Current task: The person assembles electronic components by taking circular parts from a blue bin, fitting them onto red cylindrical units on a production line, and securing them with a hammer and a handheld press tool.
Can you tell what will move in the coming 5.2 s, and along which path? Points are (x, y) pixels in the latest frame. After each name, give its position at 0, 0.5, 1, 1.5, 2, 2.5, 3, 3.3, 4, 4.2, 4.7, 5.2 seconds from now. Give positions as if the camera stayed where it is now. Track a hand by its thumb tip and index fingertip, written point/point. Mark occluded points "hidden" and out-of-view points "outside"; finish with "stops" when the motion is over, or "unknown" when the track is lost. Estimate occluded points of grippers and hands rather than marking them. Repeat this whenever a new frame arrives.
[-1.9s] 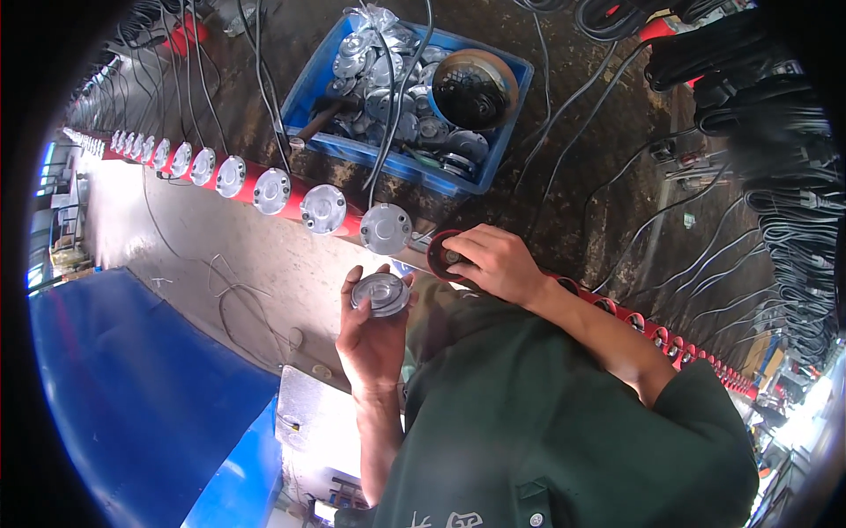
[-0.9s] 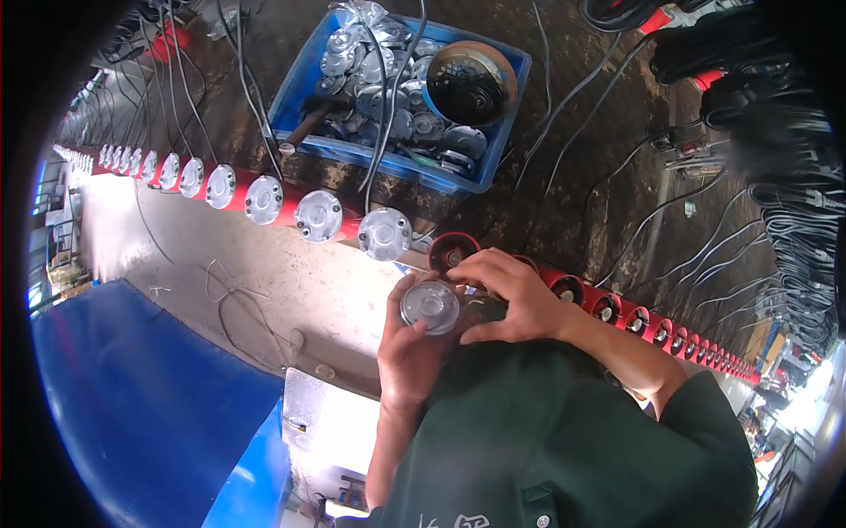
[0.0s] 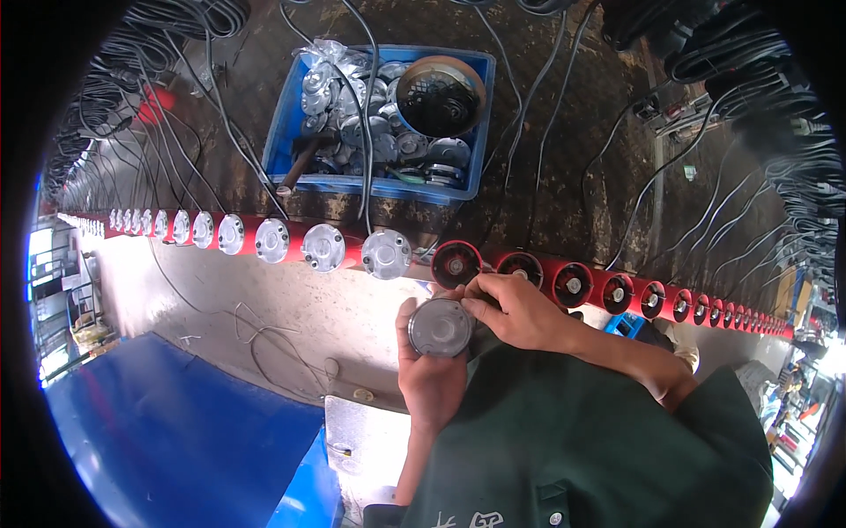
round silver end cap: (440, 329) (439, 320) (477, 260) (459, 268) (461, 268) (458, 267) (457, 268) (460, 267) (460, 266) (461, 265) (466, 263) (474, 259)
hammer with wooden handle: (304, 158) (304, 158) (304, 158) (304, 158) (304, 158) (304, 158) (304, 158) (304, 158) (304, 158) (304, 158) (305, 163) (421, 187)
left hand: (450, 365)/(415, 292) (426, 346)/(415, 288) (466, 311)/(422, 270) (478, 293)/(423, 245) (478, 294)/(431, 252) (476, 291)/(429, 254) (472, 295)/(432, 255) (472, 293)/(451, 258) (470, 292)/(460, 261) (472, 290)/(461, 260) (496, 282)/(445, 235) (505, 275)/(457, 232)
right hand: (463, 306)/(470, 298) (473, 329)/(472, 296) (496, 256)/(500, 249) (483, 261)/(484, 250) (495, 273)/(486, 250) (485, 275)/(482, 251) (488, 273)/(483, 250) (486, 274)/(483, 253) (484, 250)/(482, 239) (461, 236)/(462, 225) (308, 157)/(320, 157) (446, 232)/(446, 226)

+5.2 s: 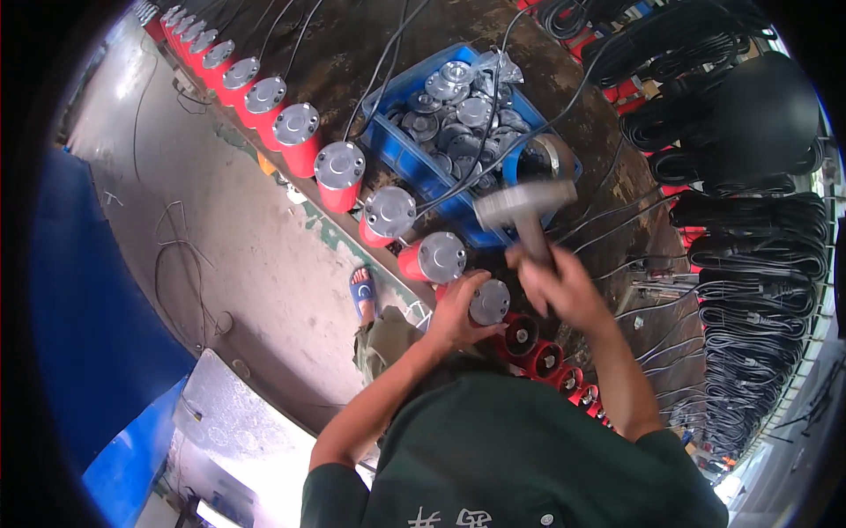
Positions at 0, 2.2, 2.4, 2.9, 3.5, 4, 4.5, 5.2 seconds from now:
hammer with wooden handle: (529, 227) (547, 313) (519, 310) (423, 130) stops
green-handled pliers: hidden hidden hidden hidden (574, 261) (543, 334) (541, 326) (542, 340)
left hand: (500, 328)/(487, 274) (495, 321)/(474, 265) (498, 321)/(481, 264) (498, 297)/(478, 265) (564, 304)/(555, 317) (481, 345)/(460, 286) (500, 331)/(495, 279) (502, 332)/(499, 280)
right hand: (523, 270)/(510, 265) (531, 334)/(534, 324) (519, 332)/(524, 325) (469, 193)/(482, 193) (607, 281)/(578, 289) (565, 352)/(560, 320) (561, 338)/(558, 326) (554, 376)/(558, 362)

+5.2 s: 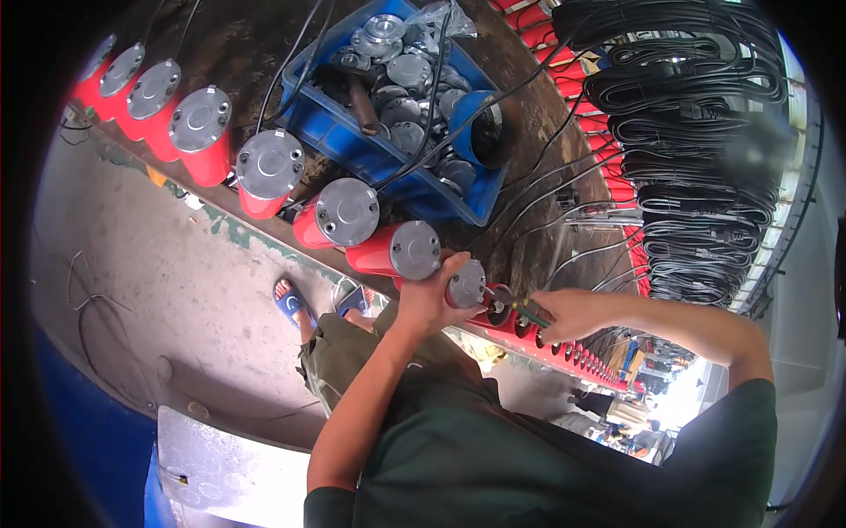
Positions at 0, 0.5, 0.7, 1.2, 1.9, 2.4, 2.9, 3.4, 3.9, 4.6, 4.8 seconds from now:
green-handled pliers: (518, 305) (501, 264) (500, 262) (500, 282) hidden hidden hidden hidden hidden hidden hidden
blue plastic parts bin: (397, 116) (397, 116) (397, 116) (397, 116) (397, 116) (397, 116) (397, 116) (397, 116) (356, 113) (394, 103) (444, 143)
left hand: (477, 307)/(465, 255) (478, 309)/(464, 254) (482, 307)/(467, 250) (481, 308)/(467, 253) (509, 374)/(493, 376) unknown
right hand: (544, 339)/(541, 323) (544, 270)/(507, 244) (548, 269)/(508, 243) (521, 325)/(518, 318) (489, 214)/(507, 164) (518, 252)/(521, 246) (560, 247)/(555, 248) (485, 179)/(514, 147) (420, 223)/(423, 191) (441, 201)/(450, 192) (499, 233)/(507, 225)

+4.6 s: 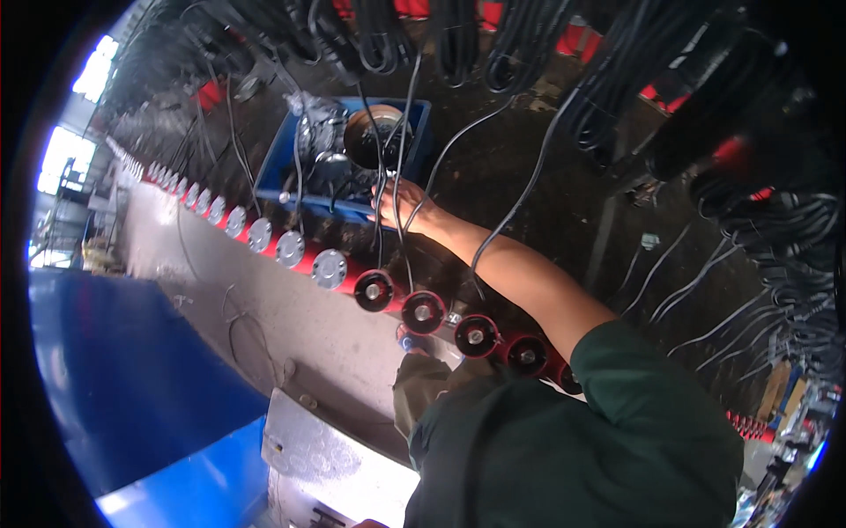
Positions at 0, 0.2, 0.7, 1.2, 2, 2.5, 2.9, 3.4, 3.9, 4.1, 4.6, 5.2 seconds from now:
round silver end cap: hidden hidden hidden hidden hidden hidden hidden hidden hidden hidden (516, 213) (499, 271)
blue plastic parts bin: (344, 158) (381, 169) (552, 232) (566, 237) stops
left hand: outside outside (330, 361)/(342, 366) (491, 310)/(508, 282) (298, 498)/(307, 468) (310, 432)/(325, 415) (313, 402)/(329, 392) (319, 389)/(333, 385) (483, 193)/(487, 193) (551, 226)/(546, 210) (523, 212)/(517, 208) (505, 288)/(513, 243)
right hand: (374, 217)/(382, 207) (430, 229)/(443, 219) (595, 312)/(609, 305) (418, 394)/(433, 331) (603, 286)/(613, 272) (621, 294)/(631, 285) (619, 301)/(629, 293) (632, 301)/(640, 293) (617, 270)/(627, 261) (616, 267)/(614, 271) (625, 280)/(630, 275) (638, 287)/(646, 288)

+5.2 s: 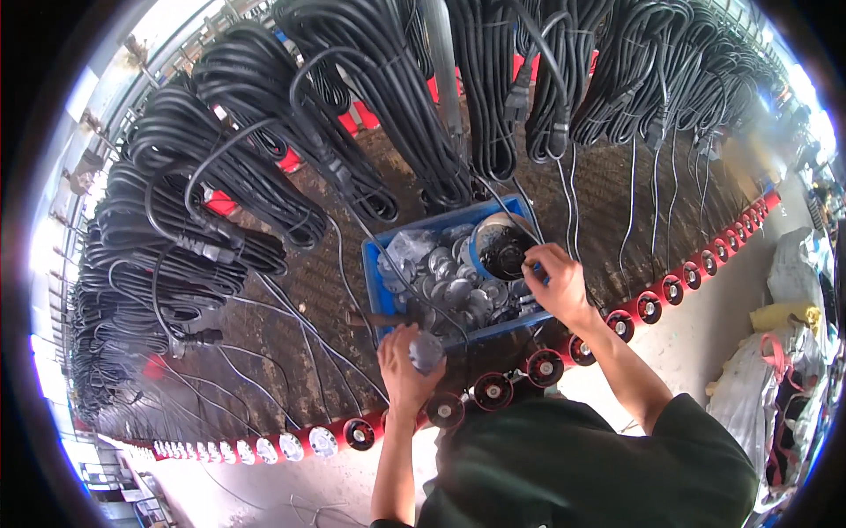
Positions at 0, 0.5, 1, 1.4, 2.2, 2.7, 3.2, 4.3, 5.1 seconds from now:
round silver end cap: (424, 351) (437, 355) (460, 353) (436, 355) (370, 472) (350, 484) (348, 481) (371, 429) (370, 430)
left hand: (441, 356)/(415, 325) (404, 351)/(425, 324) (463, 380)/(454, 323) (455, 379)/(411, 336) (366, 488)/(349, 462) (344, 490)/(338, 469) (342, 487)/(337, 466) (383, 452)/(343, 439) (390, 437)/(340, 425)
right hand: (528, 267)/(533, 262) (504, 321)/(500, 310) (471, 329)/(466, 313) (467, 367)/(467, 344) (487, 287)/(486, 287) (376, 435)/(361, 426) (375, 437)/(358, 425) (371, 425)/(379, 414) (384, 415)/(378, 404)

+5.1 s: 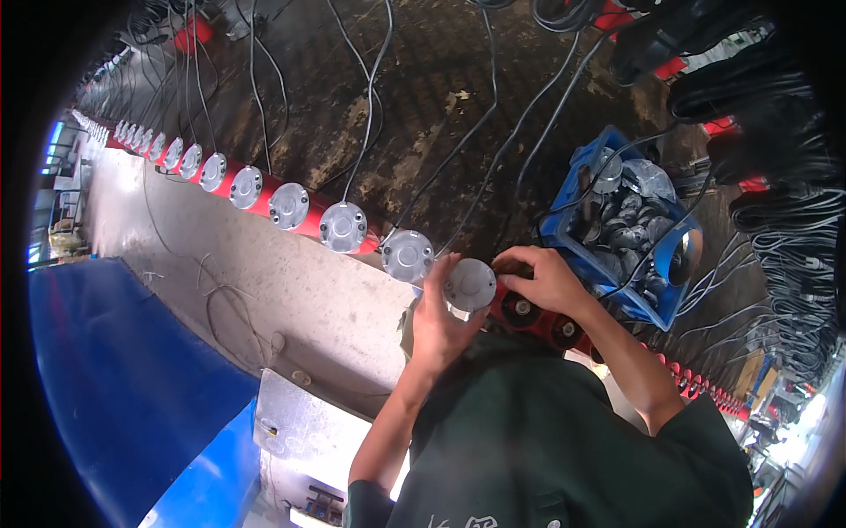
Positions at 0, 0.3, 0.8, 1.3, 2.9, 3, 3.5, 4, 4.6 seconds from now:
round silver end cap: (469, 285) (468, 285) (467, 283) (464, 286) (490, 296) (484, 298) (486, 296) (472, 282) (457, 278)
hammer with wooden handle: (586, 197) (586, 197) (586, 197) (586, 197) hidden hidden hidden (589, 197) (652, 192)
left hand: (484, 309)/(447, 255) (482, 310)/(450, 257) (482, 309)/(447, 256) (480, 308)/(452, 257) (492, 307)/(462, 267) (491, 310)/(458, 266) (493, 310)/(462, 267) (489, 308)/(451, 260) (483, 291)/(444, 251)
right hand: (501, 283)/(497, 264) (496, 291)/(491, 271) (491, 292)/(489, 273) (492, 291)/(488, 272) (479, 250)/(467, 246) (483, 246)/(469, 241) (477, 242)/(469, 244) (595, 197)/(588, 197) (638, 183)/(644, 177)

